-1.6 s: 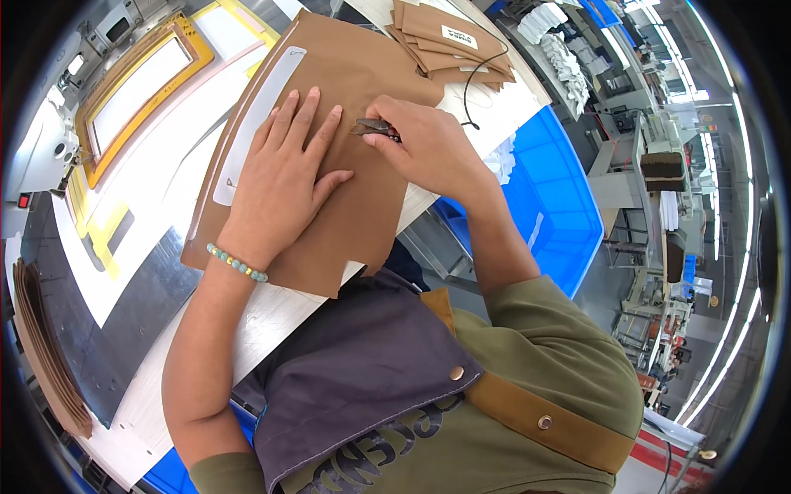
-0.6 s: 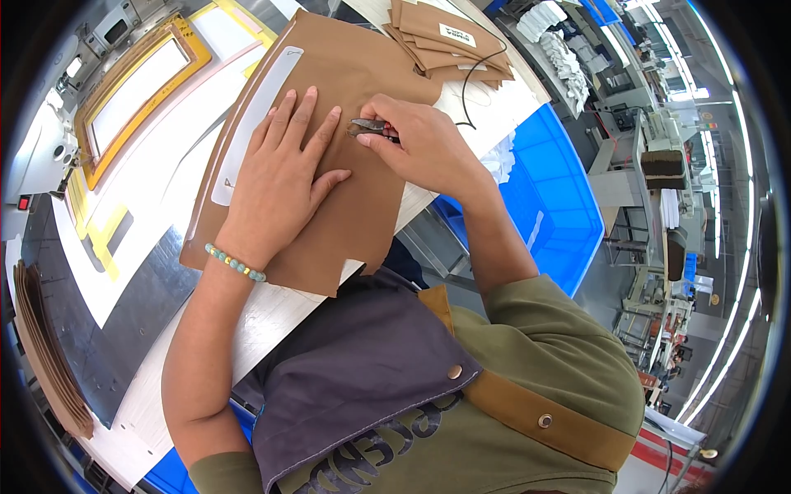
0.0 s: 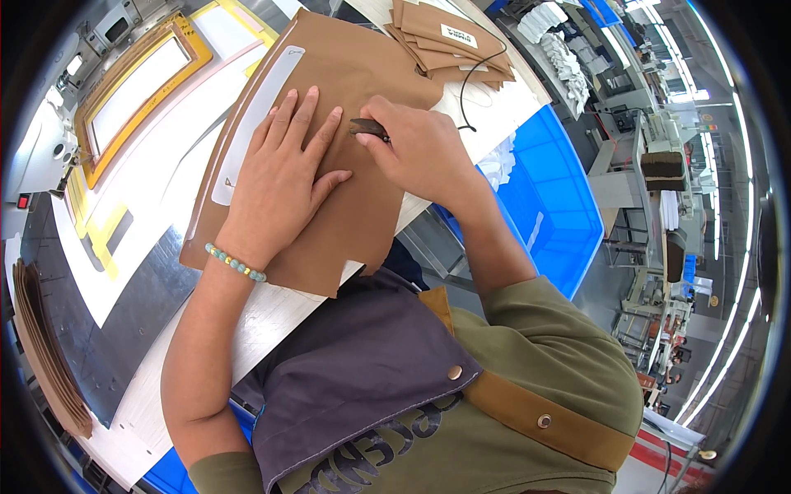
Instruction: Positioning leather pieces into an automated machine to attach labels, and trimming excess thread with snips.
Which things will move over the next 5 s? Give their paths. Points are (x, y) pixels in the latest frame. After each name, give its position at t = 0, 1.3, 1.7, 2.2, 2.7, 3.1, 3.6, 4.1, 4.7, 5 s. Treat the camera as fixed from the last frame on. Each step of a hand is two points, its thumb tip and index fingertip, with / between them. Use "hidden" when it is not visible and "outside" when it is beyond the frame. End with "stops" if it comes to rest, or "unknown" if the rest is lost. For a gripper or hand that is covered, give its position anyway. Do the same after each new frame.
brown panel with labelled pocket: (324, 154) (324, 154) (319, 141) (309, 100) (304, 103) (311, 104) stops
red and black thread snips: (374, 128) hidden (499, 117) (499, 117) (499, 117) (499, 117) (499, 117) (499, 117) (497, 121) (494, 130)
right hand: (363, 138)/(373, 122) (460, 108)/(450, 79) (418, 112)/(406, 96) (350, 2)/(347, 16) (333, 45)/(331, 45) (325, 80)/(326, 78) (365, 42)/(364, 42) (342, 77)/(330, 74) (499, 130)/(502, 120) (508, 132)/(504, 119)

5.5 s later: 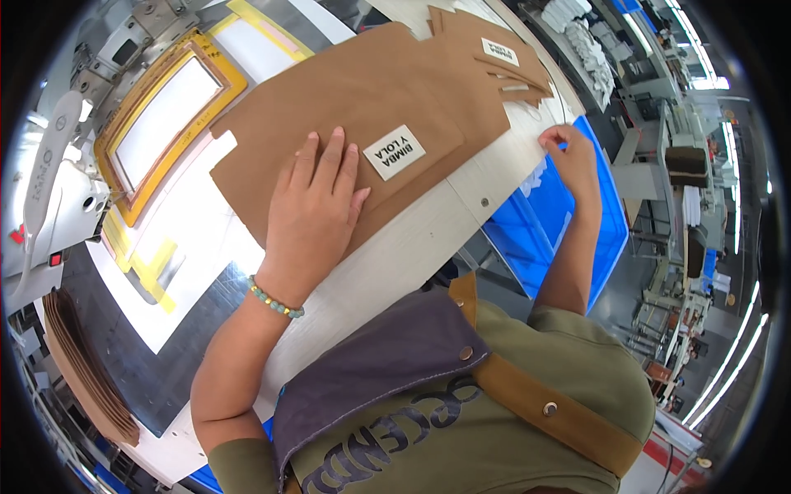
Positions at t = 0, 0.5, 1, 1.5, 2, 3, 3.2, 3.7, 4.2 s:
red and black thread snips: hidden hidden hidden (556, 212) (458, 145) (413, 101) (374, 113) stops
left hand: (357, 191)/(351, 146) (333, 182)/(339, 141) (341, 185)/(360, 143) (486, 268)/(498, 162) (418, 164)/(438, 130) (347, 186)/(356, 141) stops
right hand: (545, 140)/(545, 142) (533, 193)/(537, 194) (562, 166)/(547, 171) unknown

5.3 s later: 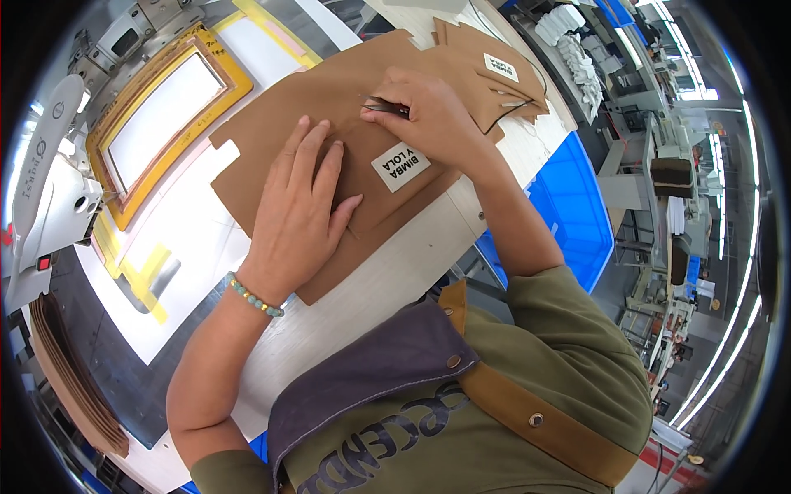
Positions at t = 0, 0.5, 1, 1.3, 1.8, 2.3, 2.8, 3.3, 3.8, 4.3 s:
red and black thread snips: (391, 107) (354, 105) (550, 71) (615, 76) (495, 119) (365, 131) (364, 131) (378, 126) (395, 121) (516, 133)
left hand: (350, 195)/(345, 141) (352, 195)/(346, 137) (361, 202)/(352, 138) (363, 205)/(359, 142) (332, 185)/(329, 154) (331, 187)/(331, 149) (332, 186)/(334, 149) (338, 189)/(336, 154) (342, 193)/(341, 153) (282, 163)/(281, 139)
right hand: (369, 117)/(376, 107) (339, 120)/(348, 114) (376, 96)/(383, 85) (597, 71)/(584, 76) (468, 120)/(475, 114) (367, 145)/(363, 115) (369, 144)/(365, 115) (375, 105)/(368, 77) (373, 123)/(381, 107) (503, 130)/(516, 123)

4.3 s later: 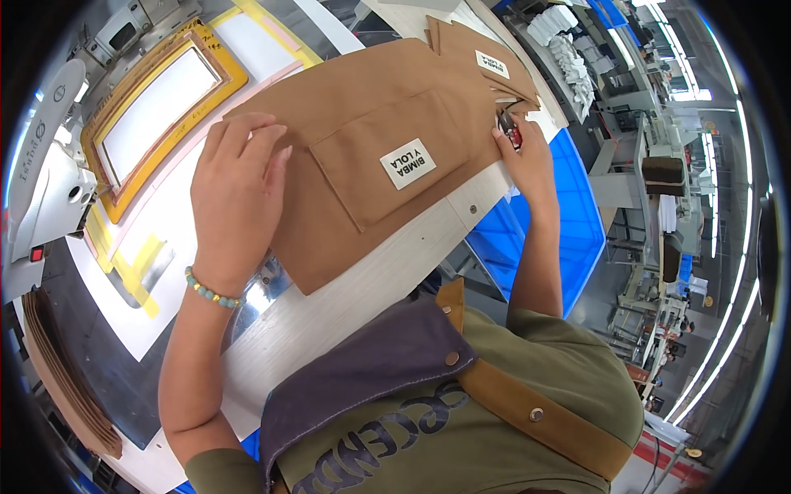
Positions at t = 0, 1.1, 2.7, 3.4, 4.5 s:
brown panel with labelled pocket: (371, 146) (444, 43) hidden hidden hidden
red and black thread snips: (509, 128) (513, 155) stops
left hand: (278, 155)/(278, 130) (279, 238)/(275, 198) (208, 280)/(195, 246) (195, 241)/(177, 204) (182, 217)/(157, 184)
right hand: (497, 126)/(509, 119) outside (295, 129)/(281, 101) (241, 186)/(220, 166) (205, 185)/(212, 178)

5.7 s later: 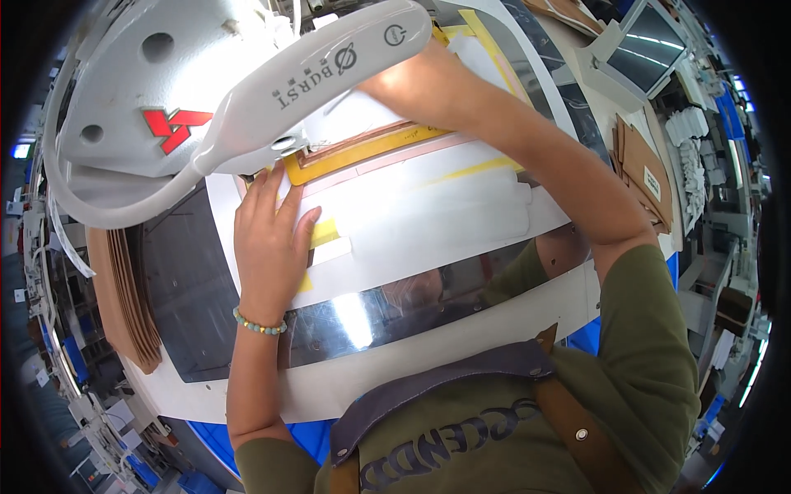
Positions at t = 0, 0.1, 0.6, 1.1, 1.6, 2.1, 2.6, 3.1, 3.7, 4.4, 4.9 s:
thin white backing strip: (349, 121) (335, 125) (345, 123) (343, 124) (379, 114) stops
left hand: (309, 212)/(296, 188) (310, 215)/(297, 181) (338, 223)/(300, 172) (339, 218)/(300, 170) (332, 215)/(295, 170) (329, 215)/(295, 169) (332, 215)/(298, 172) (330, 213)/(301, 170) (340, 204)/(311, 168) (125, 254)/(123, 248) (110, 256)/(109, 251)
right hand: (349, 83)/(351, 75) (349, 118)/(363, 107) (384, 126)/(375, 116) (371, 127)/(356, 118) (451, 104)/(420, 87) (458, 89)/(427, 82) (442, 53)/(422, 55) (427, 102)/(446, 105) (332, 124)/(341, 129) (501, 59)/(485, 57) (500, 61)/(485, 63)

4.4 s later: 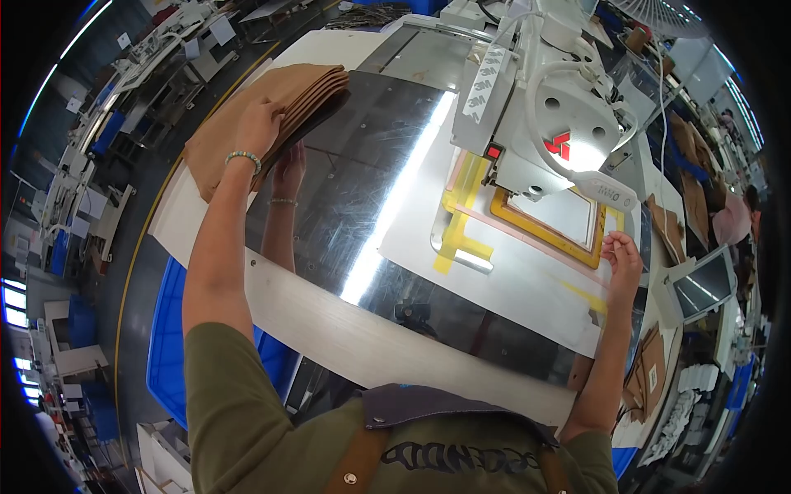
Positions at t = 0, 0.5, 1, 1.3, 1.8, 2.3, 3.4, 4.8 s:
plain brown panel: (253, 117) (244, 113) (351, 169) (390, 182) (399, 174) (540, 203) (556, 218) (556, 218)
left hand: (281, 114)/(282, 109) (262, 101)/(264, 98) (351, 217)/(380, 203) (334, 233)/(359, 214) (273, 211)/(283, 196) (408, 195)/(438, 184) (430, 215)/(453, 192) (416, 196)/(432, 181)
right hand: (618, 241)/(610, 234) (616, 242)/(607, 237) (554, 261)/(546, 250) (468, 250)/(464, 239) (465, 237)/(463, 234) (584, 280)/(584, 280) (591, 301)/(602, 278) (655, 316)/(667, 305)

